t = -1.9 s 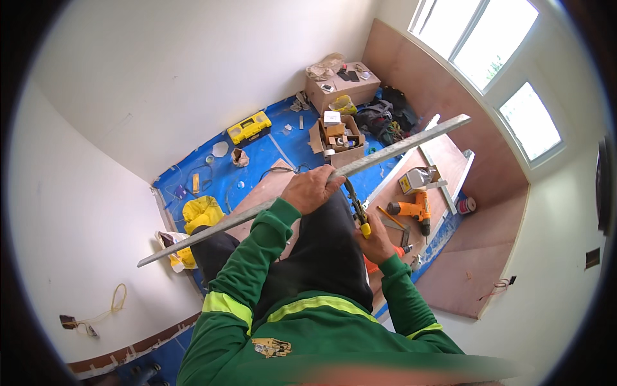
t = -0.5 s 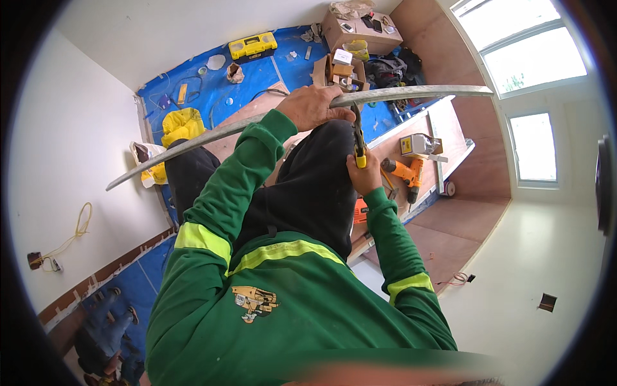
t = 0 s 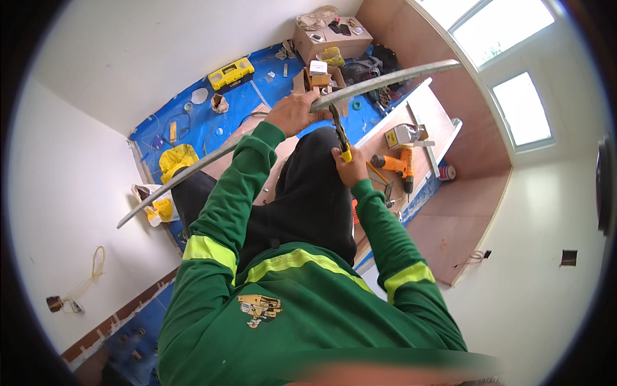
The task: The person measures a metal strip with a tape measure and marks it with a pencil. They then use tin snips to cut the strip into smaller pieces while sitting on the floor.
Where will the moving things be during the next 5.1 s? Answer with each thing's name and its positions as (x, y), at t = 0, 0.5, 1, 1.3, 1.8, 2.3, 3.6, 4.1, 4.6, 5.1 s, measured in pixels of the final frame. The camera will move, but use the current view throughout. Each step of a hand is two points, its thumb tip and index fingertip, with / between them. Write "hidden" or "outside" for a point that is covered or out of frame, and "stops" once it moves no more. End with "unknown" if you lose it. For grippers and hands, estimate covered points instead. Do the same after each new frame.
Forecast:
long gray metal strip: (284, 118) (278, 103) (286, 111) (288, 123) (284, 128) (295, 116) (309, 158) (278, 171) (234, 177) (201, 180)
yellow-handled tin snips: (342, 140) (347, 142) (343, 134) (346, 142) (347, 142) (346, 134) (379, 182) stops
left hand: (334, 117)/(317, 106) (321, 95)/(312, 89) (322, 104)/(320, 98) (321, 114)/(325, 102) (321, 120)/(326, 103) (334, 111)/(332, 102) (344, 169)/(334, 148) (347, 176)/(337, 164) (239, 148)/(219, 132) (119, 197)/(131, 182)
right hand: (333, 150)/(338, 153) (338, 162)/(348, 162) (331, 151)/(343, 150) (335, 155)/(346, 150) (339, 152)/(349, 150) (338, 144)/(340, 142) (398, 174)/(406, 169) (468, 144)/(455, 153) (367, 63)/(366, 84) (221, 180)/(227, 167)

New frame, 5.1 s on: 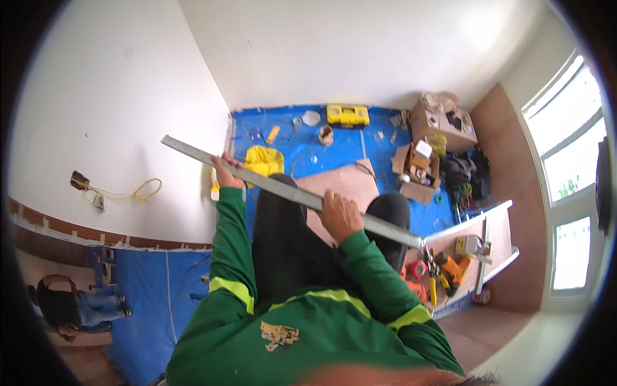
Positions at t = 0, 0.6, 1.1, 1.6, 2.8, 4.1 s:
long gray metal strip: (294, 194) (330, 209) (293, 189) (285, 188) (295, 193) (295, 190)
left hand: (208, 156)/(225, 153) (231, 160)/(249, 158) (234, 163)/(252, 161) (234, 162)/(253, 160) (233, 165)/(253, 162) (242, 160)/(261, 160)
right hand: (315, 206)/(327, 199) (518, 276)/(510, 266) (361, 200)/(364, 196) (435, 171)/(435, 173) (424, 187)/(426, 185) (376, 206)/(381, 196)

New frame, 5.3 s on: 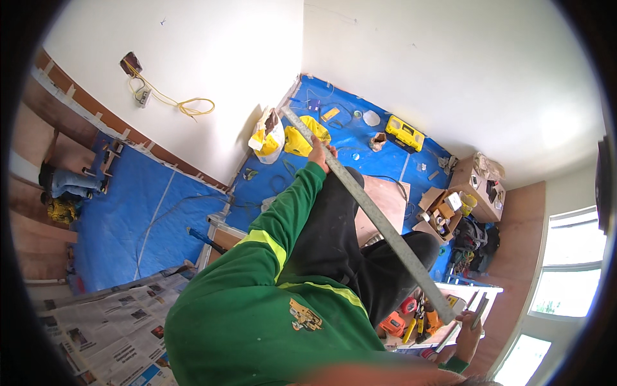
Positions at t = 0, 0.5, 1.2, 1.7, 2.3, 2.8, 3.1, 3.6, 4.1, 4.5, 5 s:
long gray metal strip: (364, 201) (386, 190) (301, 204) (281, 211) (304, 186) (319, 186) (324, 183) hidden hidden hidden hidden
short gray metal strip: (467, 320) (464, 274) (322, 225) (356, 236) (470, 275) (467, 307) (472, 302) (483, 291) (400, 191) (374, 194) (368, 183)
orange pencil: hidden hidden hidden hidden hidden hidden hidden hidden (443, 293) (439, 274) (432, 231)
left hand: (310, 134)/(326, 143) (300, 150)/(316, 152) (298, 172)/(307, 184) (292, 194)/(291, 200) (311, 180)/(310, 181) (329, 187)/(326, 188) (324, 190)/(321, 187) (408, 187)/(423, 169) (378, 197)/(376, 183) (362, 201)/(354, 188) (359, 188)/(365, 173)
right hand: (466, 315)/(464, 315) (496, 253)/(488, 244) (308, 231)/(298, 220) (347, 239)/(344, 218) (481, 253)/(484, 251) (497, 301)/(494, 297) (491, 292)/(486, 291) (519, 289)/(502, 276) (427, 293)/(432, 291) (432, 273)/(434, 271) (421, 212)/(424, 210)

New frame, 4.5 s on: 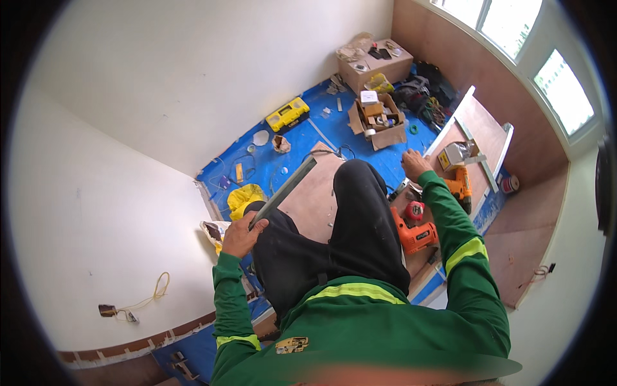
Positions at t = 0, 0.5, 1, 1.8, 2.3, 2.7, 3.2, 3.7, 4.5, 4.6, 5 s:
short gray metal strip: (272, 203) (269, 199) (279, 201) (87, 40) hidden hidden hidden hidden hidden hidden hidden
orange pencil: (410, 158) (342, 157) hidden hidden hidden hidden outside outside hidden hidden hidden
left hand: (267, 220)/(261, 217) (268, 209)/(259, 197) (275, 214)/(269, 203) (78, 61)/(70, 64) unknown
right hand: (404, 165)/(404, 161) (318, 161)/(319, 157) (319, 176)/(322, 176) (301, 6)/(308, 10) unknown

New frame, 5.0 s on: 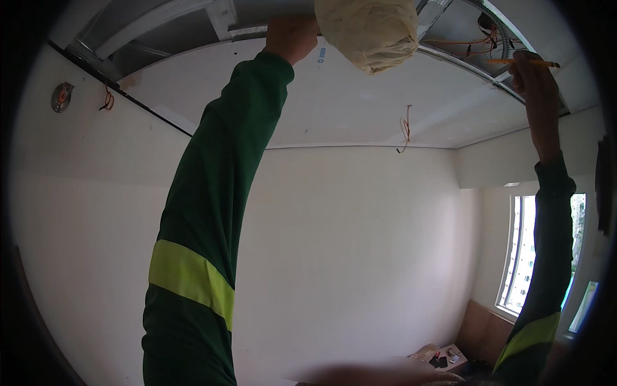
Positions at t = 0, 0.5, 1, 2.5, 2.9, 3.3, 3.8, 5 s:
short gray metal strip: (313, 28) (308, 26) (270, 32) (316, 26) (298, 22) (296, 24) (318, 105) outside
orange pencil: (522, 63) hidden hidden (306, 23) (291, 55) (275, 94) (264, 125) hidden
left hand: (308, 34)/(306, 19) (307, 27)/(305, 10) (310, 21)/(313, 16) (334, 28)/(328, 27) (332, 9)/(330, 1) (329, 8)/(333, 0) (341, 116)/(342, 100) outside
right hand: (514, 55)/(509, 59) (413, 19)/(415, 15) (398, 59)/(406, 62) (264, 88)/(278, 75) outside outside (267, 90)/(270, 109) unknown

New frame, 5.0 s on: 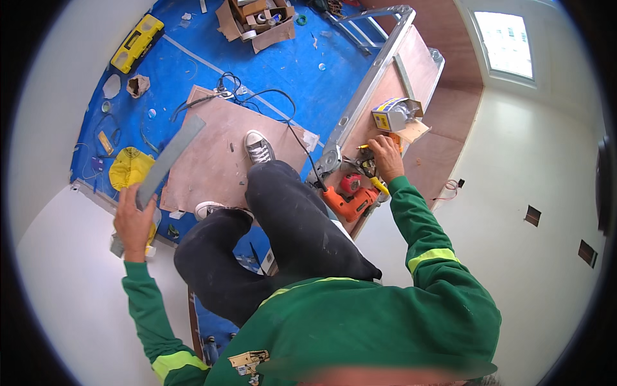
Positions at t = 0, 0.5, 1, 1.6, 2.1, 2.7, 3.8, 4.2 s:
short gray metal strip: (156, 176) (162, 205) (225, 256) (264, 262) (238, 243) (213, 234) (213, 294) (213, 287)
yellow-handled tin snips: (368, 171) (368, 171) (368, 171) (365, 162) (393, 200) (341, 227) (315, 231) (323, 219)
left hand: (151, 198)/(138, 185) (170, 247)/(150, 240) (232, 277)/(213, 273) (291, 254)/(275, 239) (294, 209)/(273, 199) (262, 192)/(234, 192) (242, 265)/(214, 251) (235, 264)/(211, 245)
right hand: (375, 151)/(370, 144) (377, 146)/(376, 133) (374, 184)/(387, 171) (366, 166)/(374, 148) (377, 195)/(373, 185) (340, 225)/(326, 210) (316, 231)/(308, 210) (327, 226)/(317, 211)

